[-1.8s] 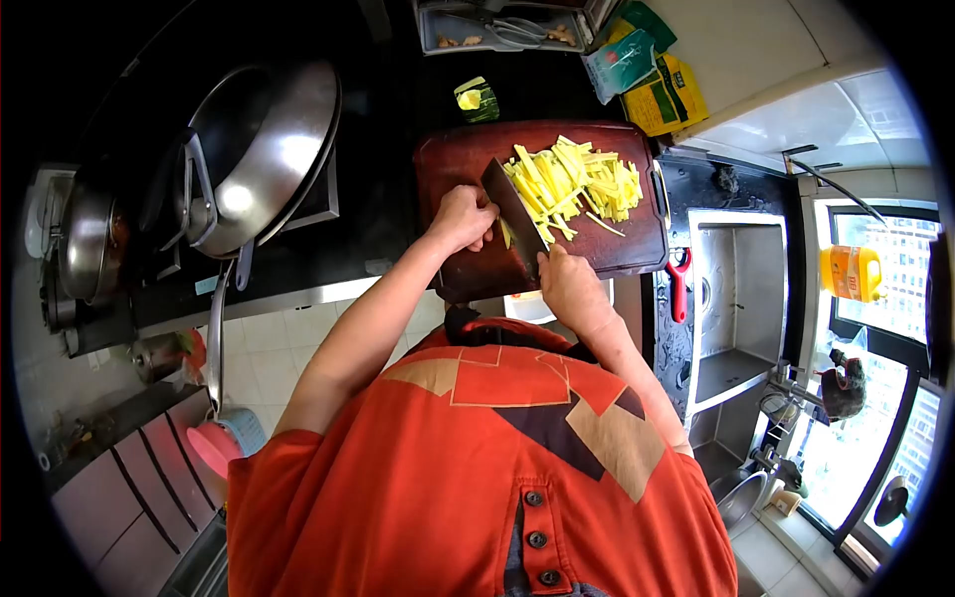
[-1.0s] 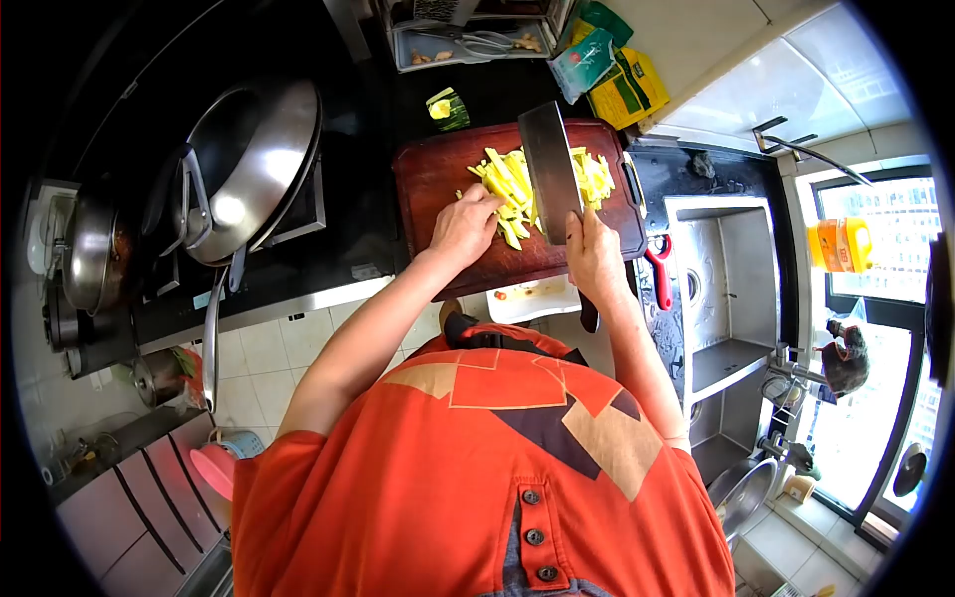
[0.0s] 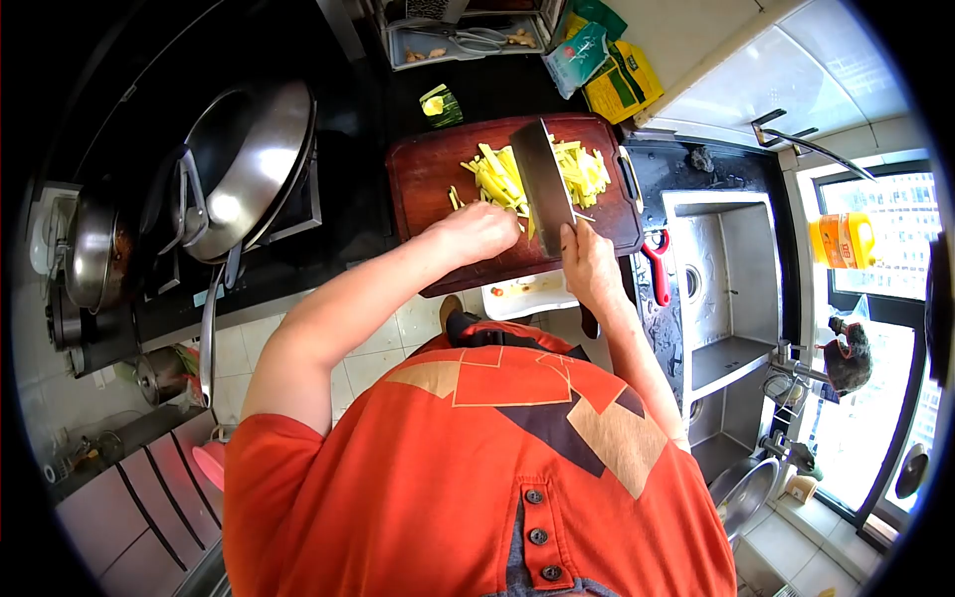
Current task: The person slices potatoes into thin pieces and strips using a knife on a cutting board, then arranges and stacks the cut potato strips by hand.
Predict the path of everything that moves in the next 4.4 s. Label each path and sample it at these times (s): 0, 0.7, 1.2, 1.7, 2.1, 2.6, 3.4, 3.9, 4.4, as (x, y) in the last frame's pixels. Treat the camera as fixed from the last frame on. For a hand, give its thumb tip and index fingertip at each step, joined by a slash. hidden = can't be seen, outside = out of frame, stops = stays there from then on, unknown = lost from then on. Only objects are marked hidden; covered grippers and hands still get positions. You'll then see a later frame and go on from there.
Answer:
steel cleaver: (546, 194) (464, 235) (499, 191) (464, 216) (452, 211) (456, 211) (487, 203) (465, 218) (470, 218)
pile of yellow vegetable strips: (510, 179) (510, 179) (545, 169) (533, 175) stops
small bunch of yellow vegetable slices: (455, 199) (402, 205) (444, 211) (445, 209) (443, 208) (441, 211) (436, 203) (447, 210) hidden
left hand: (499, 234)/(497, 233) (409, 202)/(405, 209) (448, 206)/(442, 218) (444, 205)/(443, 216) (445, 206)/(445, 212) (445, 208)/(446, 212) (450, 207)/(431, 179) (442, 208)/(443, 219) (444, 207)/(444, 219)
right hand: (566, 229)/(573, 236) (496, 264)/(504, 261) (528, 230)/(535, 232) (497, 266)/(502, 265) (483, 259)/(489, 255) (484, 256)/(491, 258) (513, 245)/(524, 246) (489, 255)/(501, 261) (496, 245)/(511, 254)

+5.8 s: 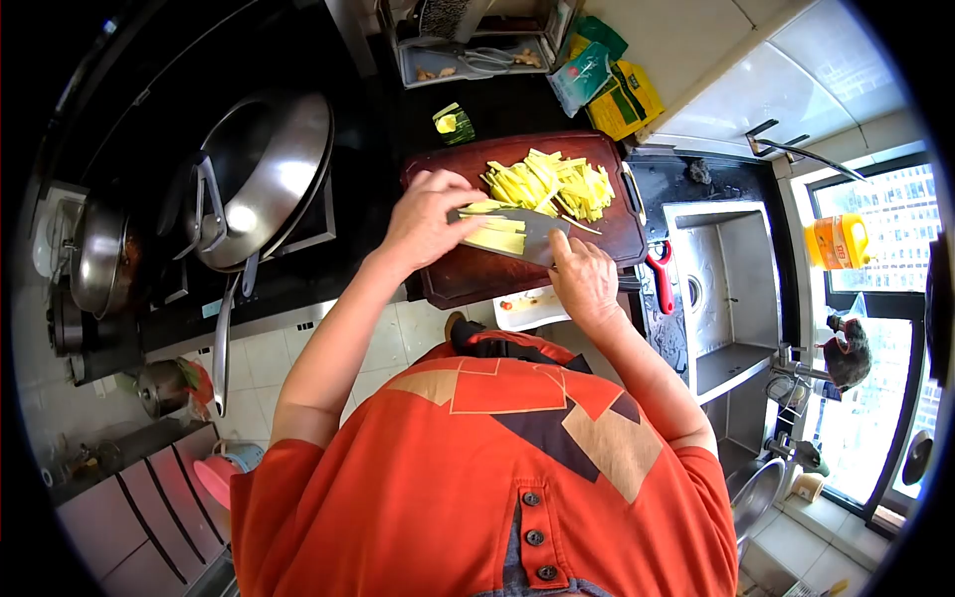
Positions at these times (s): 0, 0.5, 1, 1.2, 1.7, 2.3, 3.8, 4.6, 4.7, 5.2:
steel cleaver: (522, 237) (530, 244) (517, 253) (517, 256) (560, 258) (593, 240) (594, 238) (595, 230) (595, 231) (538, 230)
few thick yellow vegetable strips: hidden hidden hidden hidden hidden hidden hidden hidden (526, 245) (417, 199)
left hand: (477, 222)/(478, 198) (504, 267)/(512, 219) (486, 257)/(494, 229) (480, 245)/(491, 227) (505, 203)/(517, 193) (493, 195)/(491, 192) (516, 229)/(524, 224) (515, 237)/(517, 237) (512, 234)/(514, 234) (425, 207)/(420, 214)
right hand: (558, 260)/(559, 248) (554, 268)/(553, 249) (544, 273)/(544, 257) (548, 276)/(549, 262) (611, 289)/(622, 275) (630, 285)/(639, 278) (621, 286)/(629, 279) (619, 278)/(627, 272) (619, 279)/(626, 273) (573, 281)/(575, 272)

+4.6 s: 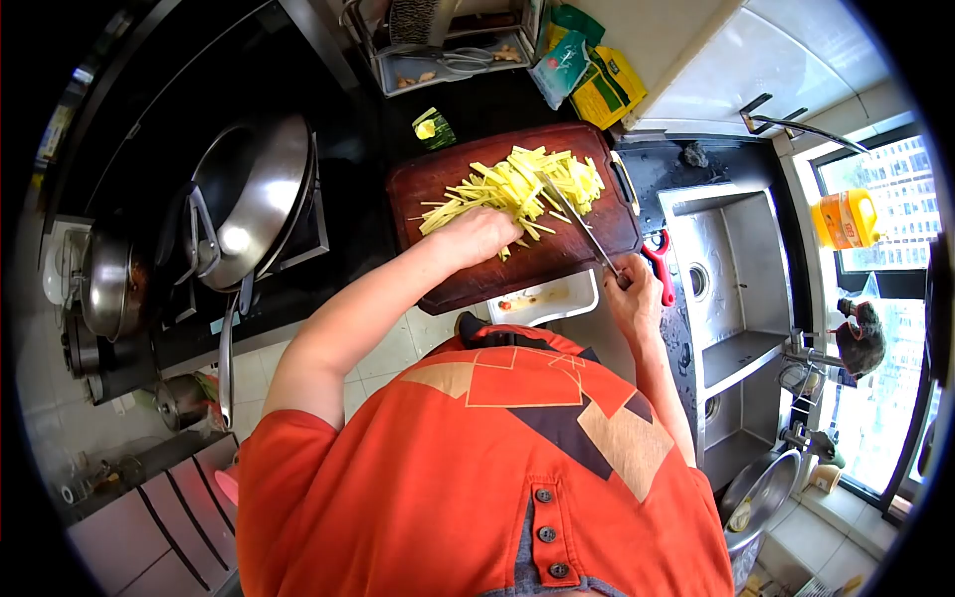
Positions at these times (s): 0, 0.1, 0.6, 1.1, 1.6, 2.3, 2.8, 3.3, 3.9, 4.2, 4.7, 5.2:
steel cleaver: (580, 225) (580, 227) (518, 231) (477, 215) (456, 242) (454, 248) (467, 230) (453, 243) (460, 243) (451, 235) (529, 207) (559, 206)
few thick yellow vegetable strips: hidden (511, 246) (396, 210) (431, 232) (434, 234) (398, 237) (437, 234) (440, 235) (439, 236) (446, 246) hidden hidden
left hand: (499, 238)/(502, 238) (497, 236)/(499, 236) (404, 217)/(401, 224) (438, 229)/(438, 240) (437, 230)/(438, 242) (410, 239)/(414, 235) (441, 231)/(440, 248) (438, 234)/(439, 243) (438, 236)/(440, 244) (438, 236)/(442, 243) (476, 198)/(472, 194) (464, 206)/(464, 201)
right hand: (609, 274)/(617, 266) (608, 274)/(616, 268) (557, 280)/(559, 272) (515, 249)/(518, 242) (503, 277)/(503, 274) (493, 276)/(501, 273) (503, 268)/(512, 267) (492, 286)/(498, 284) (493, 276)/(507, 278) (479, 263)/(495, 272) (552, 253)/(566, 261) (578, 254)/(588, 262)

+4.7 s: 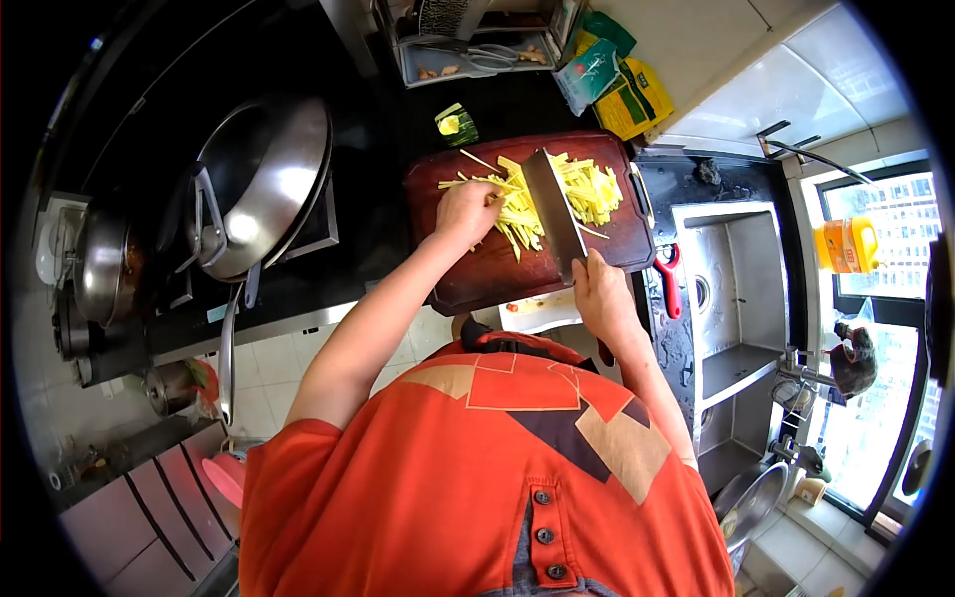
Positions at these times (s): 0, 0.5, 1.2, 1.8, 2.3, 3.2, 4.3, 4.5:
steel cleaver: (557, 215) (585, 217) (595, 224) (568, 222) (499, 236) (474, 243) (491, 234) (480, 237)
pair of thick yellow vegetable strips: hidden (478, 236) (478, 236) (470, 217) (444, 230) (433, 228) (459, 227) (451, 221)
left hand: (499, 201)/(494, 196) (487, 208)/(487, 203) (506, 174)/(501, 170) (474, 198)/(471, 207) (455, 233)/(457, 242) (456, 236)/(457, 246) (458, 231)/(461, 249) (462, 228)/(462, 244)
right hand: (577, 263)/(588, 271) (602, 266)/(609, 274) (610, 273)/(616, 282) (591, 270)/(599, 279) (531, 273)/(540, 274) (497, 278)/(510, 284) (524, 280)/(532, 279) (522, 279)/(530, 276)

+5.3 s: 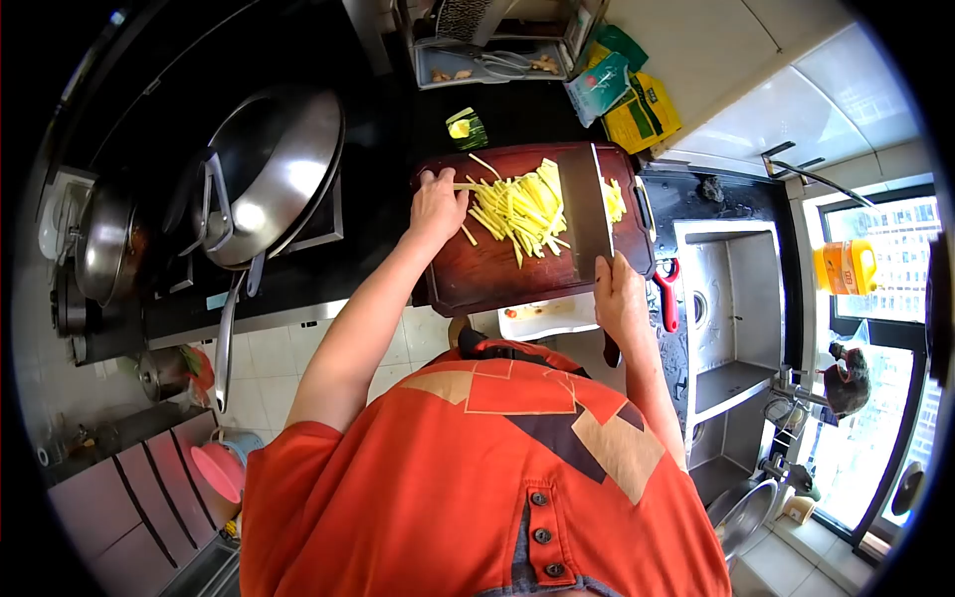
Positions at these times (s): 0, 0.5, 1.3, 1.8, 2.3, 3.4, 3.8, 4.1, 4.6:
steel cleaver: (586, 215) (651, 240) (670, 259) (662, 244) (612, 248) (516, 213) (558, 213) (588, 218) (604, 274)
green-skinned vegetable chunk: (466, 128) (466, 128) (466, 128) (466, 128) (475, 125) (452, 208) (463, 212) (474, 211) (522, 223)
pile of yellow vegetable strips: (530, 204) (592, 207) (590, 214) (596, 214) (582, 215) (588, 204) (595, 205) stops
left hand: (462, 190)/(451, 174) (561, 195)/(545, 185) (580, 167)/(583, 163) (580, 179)/(588, 182) (498, 140)/(481, 100) (445, 230)/(443, 179) (469, 234)/(466, 185) (480, 229)/(468, 178) (594, 264)/(602, 191)
right hand: (602, 259)/(606, 271) (657, 284)/(654, 289) (674, 307)/(673, 318) (667, 295)/(668, 307) (633, 309)/(636, 310) (543, 250)/(548, 257) (579, 263)/(581, 270) (615, 286)/(624, 259) (639, 321)/(639, 287)

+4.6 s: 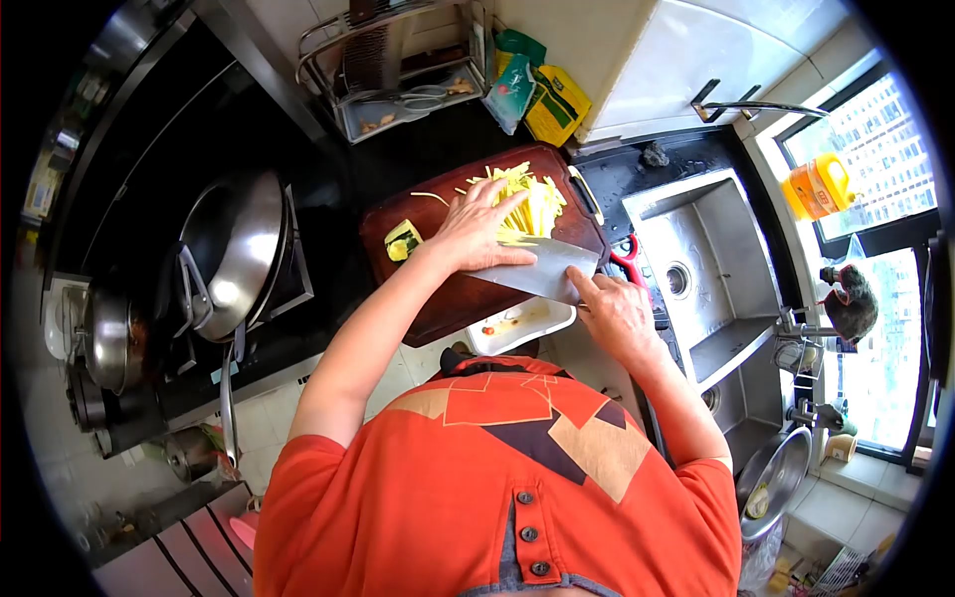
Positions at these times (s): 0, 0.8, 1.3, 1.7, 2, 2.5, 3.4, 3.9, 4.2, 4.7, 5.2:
steel cleaver: (540, 270) (578, 225) (491, 263) (454, 250) (430, 267) (428, 263) (417, 263) (415, 258) (413, 254) (408, 255) (418, 262)
green-skinned vegetable chunk: (403, 240) (403, 240) (391, 271) (366, 292) (358, 288) (349, 273) (353, 275) (347, 261) (347, 267) (349, 262) (347, 259)
left hand: (529, 263)/(521, 192) (439, 191)/(449, 193) (421, 284)/(407, 237) (411, 300)/(388, 257) (404, 269)/(388, 266) (406, 267)/(394, 275) stops
right hand: (588, 306)/(577, 273) (609, 278)/(607, 265) (527, 303)/(538, 307) (493, 282)/(501, 281) (477, 304)/(487, 305) (472, 296)/(484, 297) (472, 302)/(478, 299) (453, 288)/(467, 291) (450, 284)/(466, 285) (443, 282)/(457, 287) (459, 290)/(478, 290)

